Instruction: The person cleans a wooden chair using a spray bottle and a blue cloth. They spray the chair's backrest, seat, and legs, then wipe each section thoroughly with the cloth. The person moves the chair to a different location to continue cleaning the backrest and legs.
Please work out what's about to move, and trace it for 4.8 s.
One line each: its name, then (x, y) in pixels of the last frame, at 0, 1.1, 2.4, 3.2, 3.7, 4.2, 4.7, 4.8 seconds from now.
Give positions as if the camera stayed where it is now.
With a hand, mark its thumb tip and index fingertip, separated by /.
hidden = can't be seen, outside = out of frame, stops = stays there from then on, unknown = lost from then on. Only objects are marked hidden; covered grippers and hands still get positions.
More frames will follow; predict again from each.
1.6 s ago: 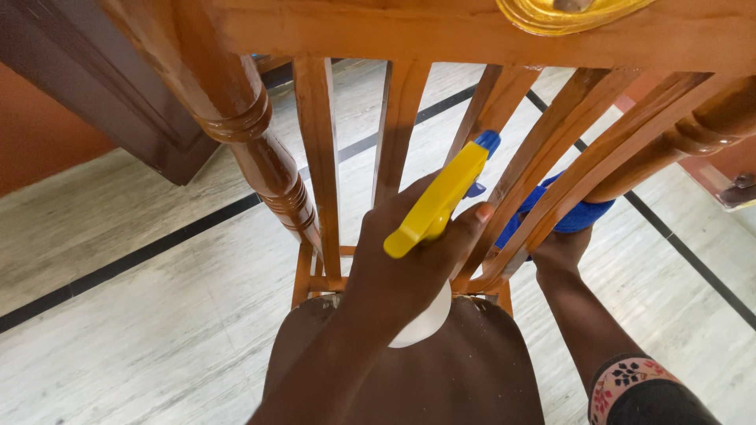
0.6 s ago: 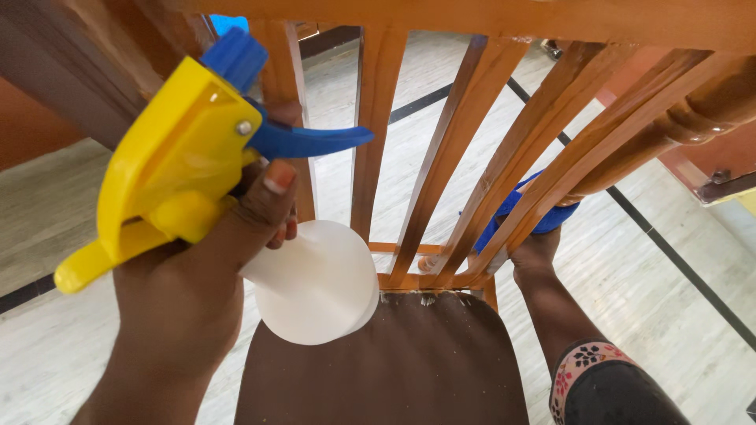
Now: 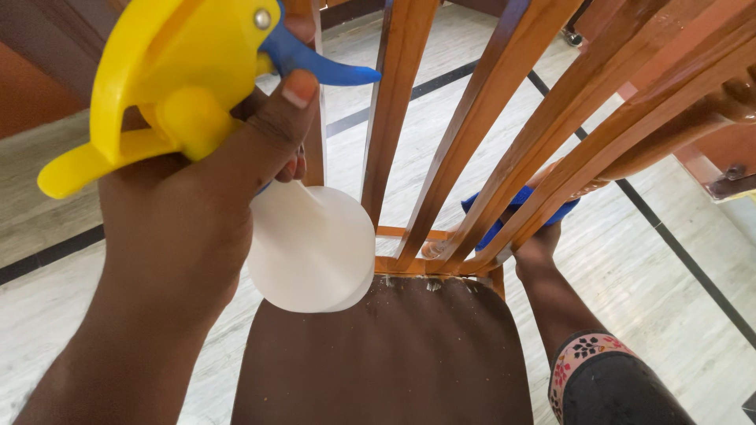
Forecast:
white spray bottle with yellow and blue trigger head: (213, 136) (171, 253) (190, 260) (187, 258) (134, 275) (112, 266) (124, 231) (147, 231)
blue cloth: (520, 207) (487, 270) (389, 241) (282, 140) (287, 97) (299, 129) (308, 89) (311, 84)
left hand: (297, 93)/(288, 104) (261, 211)/(254, 202) (261, 257)/(225, 187) (237, 239)/(196, 187) (190, 247)/(139, 176) (171, 238)/(121, 171) (192, 215)/(147, 148) (205, 215)/(165, 152)
right hand: (498, 212)/(541, 193) (487, 284)/(507, 259) (383, 243)/(417, 211) (259, 128)/(324, 101) (262, 71)/(303, 59) (276, 115)/(307, 89) (290, 73)/(347, 37) (297, 75)/(357, 22)

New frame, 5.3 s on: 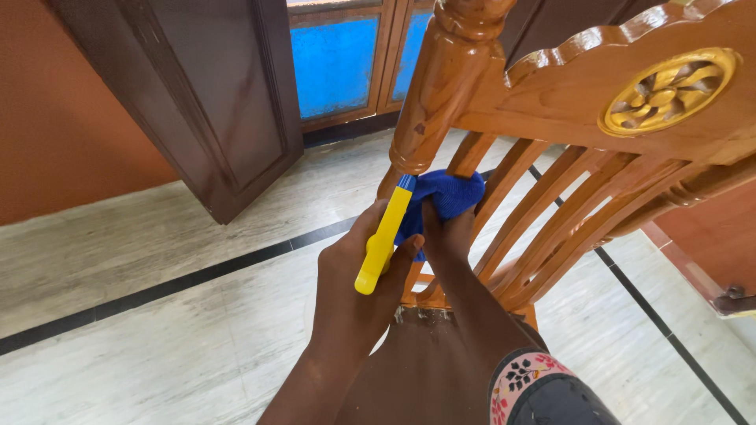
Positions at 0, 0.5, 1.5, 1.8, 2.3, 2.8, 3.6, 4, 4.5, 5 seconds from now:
white spray bottle with yellow and blue trigger head: (378, 248) (381, 246) (389, 244) (389, 251) (388, 251) (385, 251) (384, 245) (391, 243) (391, 234) (401, 225)
blue cloth: (436, 201) (431, 232) (426, 263) (425, 264) (427, 270) (424, 274) (463, 254) (488, 216) (496, 158) (486, 174)
left hand: (421, 239)/(398, 199) (422, 237)/(399, 199) (425, 233)/(403, 196) (423, 237)/(401, 201) (420, 244)/(400, 205) (418, 248)/(398, 209) (413, 248)/(398, 215) (422, 242)/(403, 206) (423, 233)/(401, 198) (431, 227)/(413, 196)
right hand: (425, 199)/(446, 182) (415, 235)/(425, 222) (406, 271)/(415, 259) (399, 272)/(422, 254) (414, 278)/(433, 273) (416, 279)/(434, 267) (457, 253)/(500, 240) (485, 202)/(533, 192) (484, 142)/(535, 144) (485, 156)/(499, 149)

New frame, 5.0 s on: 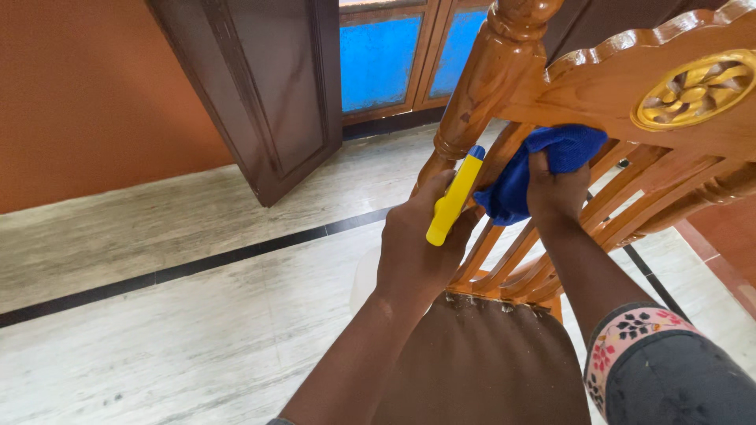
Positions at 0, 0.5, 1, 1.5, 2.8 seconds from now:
white spray bottle with yellow and blue trigger head: (449, 207) (458, 204) (472, 196) (479, 193) (491, 201)
blue cloth: (534, 163) (524, 185) (515, 203) (509, 222) (513, 237)
left hand: (481, 210)/(463, 176) (490, 209)/(478, 188) (504, 203)/(487, 170) (508, 199)/(490, 164) (518, 199)/(504, 174)
right hand: (534, 143)/(550, 136) (512, 180)/(530, 171) (495, 207)/(508, 197) (479, 220)/(489, 214) (496, 218)/(484, 211)

